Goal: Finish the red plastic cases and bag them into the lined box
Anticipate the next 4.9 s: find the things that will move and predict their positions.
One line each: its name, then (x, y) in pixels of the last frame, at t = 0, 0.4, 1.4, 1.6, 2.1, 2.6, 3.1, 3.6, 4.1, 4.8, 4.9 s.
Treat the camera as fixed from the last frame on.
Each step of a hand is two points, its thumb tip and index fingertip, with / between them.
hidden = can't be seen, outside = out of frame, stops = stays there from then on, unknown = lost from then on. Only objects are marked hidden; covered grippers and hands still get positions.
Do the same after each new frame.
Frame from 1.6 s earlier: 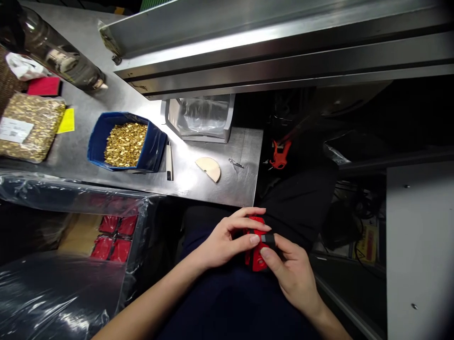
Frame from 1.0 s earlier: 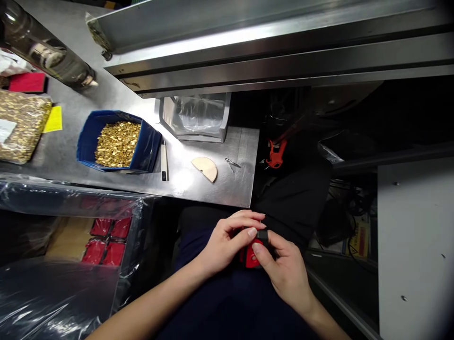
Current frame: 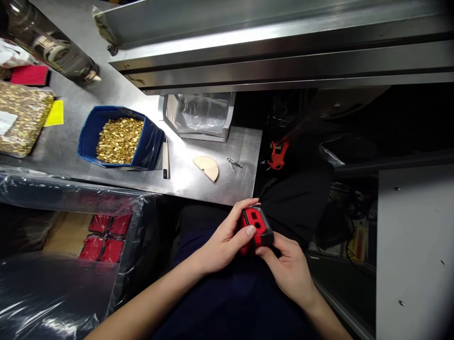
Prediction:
red and black plastic case: (257, 228) (254, 246) (271, 227) (260, 232) (196, 234) (204, 234) (212, 233) (212, 230) stops
half-round wooden tool: (207, 167) (207, 167) (207, 167) (207, 167) (200, 167) (218, 211) (221, 228) (219, 231) (221, 227) stops
left hand: (256, 229)/(259, 203) (257, 224)/(269, 224) (251, 244)/(248, 205) (231, 230)/(241, 198) (177, 209)/(204, 206) (192, 206)/(212, 210) (206, 206)/(219, 210) (206, 203)/(220, 209) stops
right hand: (256, 248)/(251, 246) (252, 243)/(245, 240) (283, 217)/(275, 220) (270, 220)/(258, 220) (208, 175)/(210, 166) (222, 217)/(220, 213) (226, 233)/(227, 230) (226, 236)/(225, 232) (227, 234)/(224, 229) (226, 234)/(228, 232) (227, 234)/(228, 234)

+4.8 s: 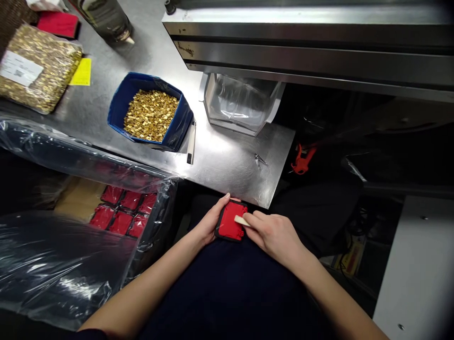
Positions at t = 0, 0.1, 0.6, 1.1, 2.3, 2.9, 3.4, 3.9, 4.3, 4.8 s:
half-round wooden tool: (243, 222) (246, 225) (242, 223) (246, 227) (250, 224) (275, 224) (272, 222) (304, 268) stops
right hand: (246, 229)/(247, 226) (247, 229)/(248, 229) (246, 228)/(249, 229) (246, 230)/(250, 233) (253, 229)/(247, 220) (268, 208)/(265, 219) (265, 208)/(259, 217) (305, 257)/(277, 229) (305, 257)/(284, 231) (305, 252)/(282, 228)

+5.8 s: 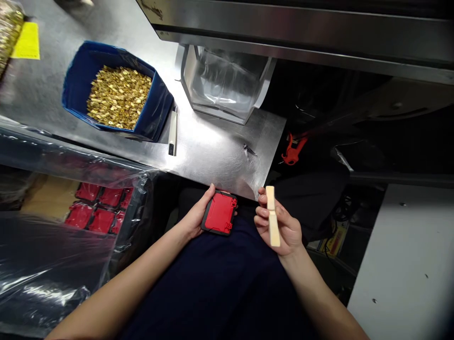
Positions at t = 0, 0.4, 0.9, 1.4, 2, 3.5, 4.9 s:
red and black plastic case: (220, 213) (222, 219) (227, 217) (227, 216) (227, 217) (215, 215) (235, 226)
half-round wooden tool: (272, 216) (262, 220) (238, 225) (242, 222) (238, 230) (209, 160) (209, 160)
orange air blow gun: (294, 149) (294, 149) (294, 149) (294, 149) (294, 149) (289, 151) (304, 237)
left hand: (214, 185)/(232, 196) (218, 187)/(232, 198) (224, 187)/(236, 199) (226, 188)/(236, 200) (227, 188)/(236, 200) (203, 195)/(224, 193) (234, 259)/(249, 210)
right hand: (275, 209)/(264, 191) (263, 207)/(255, 203) (241, 228)/(237, 227) (241, 226)/(242, 229) (240, 229)/(242, 232) (297, 154)/(289, 145) (332, 235)/(332, 238)

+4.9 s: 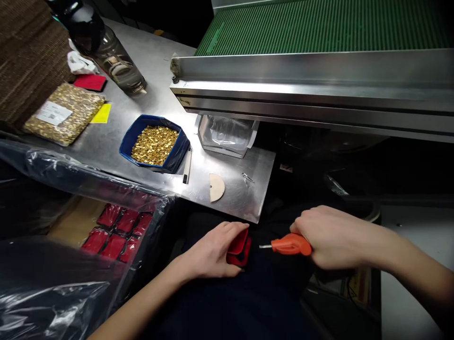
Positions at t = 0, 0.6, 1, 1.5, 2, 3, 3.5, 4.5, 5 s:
red and black plastic case: (239, 246) (243, 242) (229, 229) (232, 235) (235, 232) (248, 207) stops
orange air blow gun: (292, 246) (296, 233) (298, 203) (282, 181) (281, 178) (289, 173) stops
small clear plastic bag: hidden hidden hidden hidden hidden hidden (230, 135) (278, 181) (270, 190)
left hand: (237, 274)/(250, 227) (235, 263)/(254, 211) (228, 220)/(237, 206) (225, 217)/(238, 214) (228, 213)/(237, 210) (230, 139)/(229, 142) (232, 126)/(227, 128) (269, 187)/(263, 187) (260, 186)/(266, 178)
right hand: (320, 246)/(319, 249) (317, 239)/(317, 240) (304, 202)/(291, 194) (285, 177)/(280, 172) (284, 176)/(280, 165) (250, 215)/(240, 229) (265, 225)/(255, 237) (278, 187)/(280, 198) (282, 195)/(287, 204)

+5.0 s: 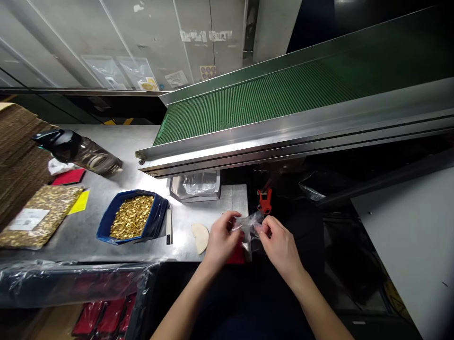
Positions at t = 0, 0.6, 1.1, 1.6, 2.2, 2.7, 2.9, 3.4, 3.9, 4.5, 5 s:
red and black plastic case: (237, 253) (237, 253) (237, 253) (261, 239) (250, 262) (248, 252) (243, 250) (234, 242) (234, 245) (235, 247) (238, 251)
small clear plastic bag: (247, 227) (236, 238) (214, 250) (222, 241) (239, 237) (235, 239) (233, 236) (235, 245) (232, 247) (235, 249) (234, 251)
left hand: (237, 227)/(240, 216) (231, 229)/(222, 236) (205, 235)/(200, 241) (210, 232)/(205, 242) (229, 241)/(230, 242) (231, 252)/(234, 252) (227, 245)/(230, 245) (222, 240)/(218, 248) (227, 250)/(224, 258) (222, 256)/(221, 266) (214, 260)/(216, 268)
right hand: (259, 228)/(265, 236) (249, 235)/(245, 234) (242, 272)/(242, 277) (266, 253)/(265, 247) (257, 274)/(257, 277) (254, 266)/(254, 266) (249, 264)/(248, 262) (250, 258)/(243, 238) (245, 255)/(242, 257) (255, 247)/(255, 257) (256, 257)/(253, 263)

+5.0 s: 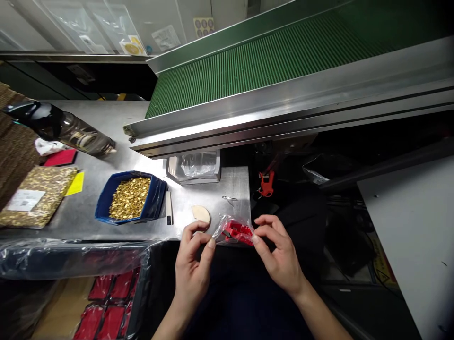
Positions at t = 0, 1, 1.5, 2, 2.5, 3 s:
red and black plastic case: (238, 232) (246, 245) (252, 267) (236, 274) (242, 272) (251, 266)
small clear plastic bag: (233, 231) (246, 240) (251, 270) (236, 279) (242, 272) (253, 277)
left hand: (212, 240)/(214, 248) (252, 262)/(248, 224) (243, 233)/(253, 232) (238, 263)/(233, 234) (238, 281)/(234, 246) (240, 257)/(250, 247)
right hand: (256, 238)/(252, 243) (248, 239)/(252, 218) (250, 234)/(249, 242) (250, 271)/(253, 277) (252, 270)/(253, 279) (251, 246)/(247, 248)

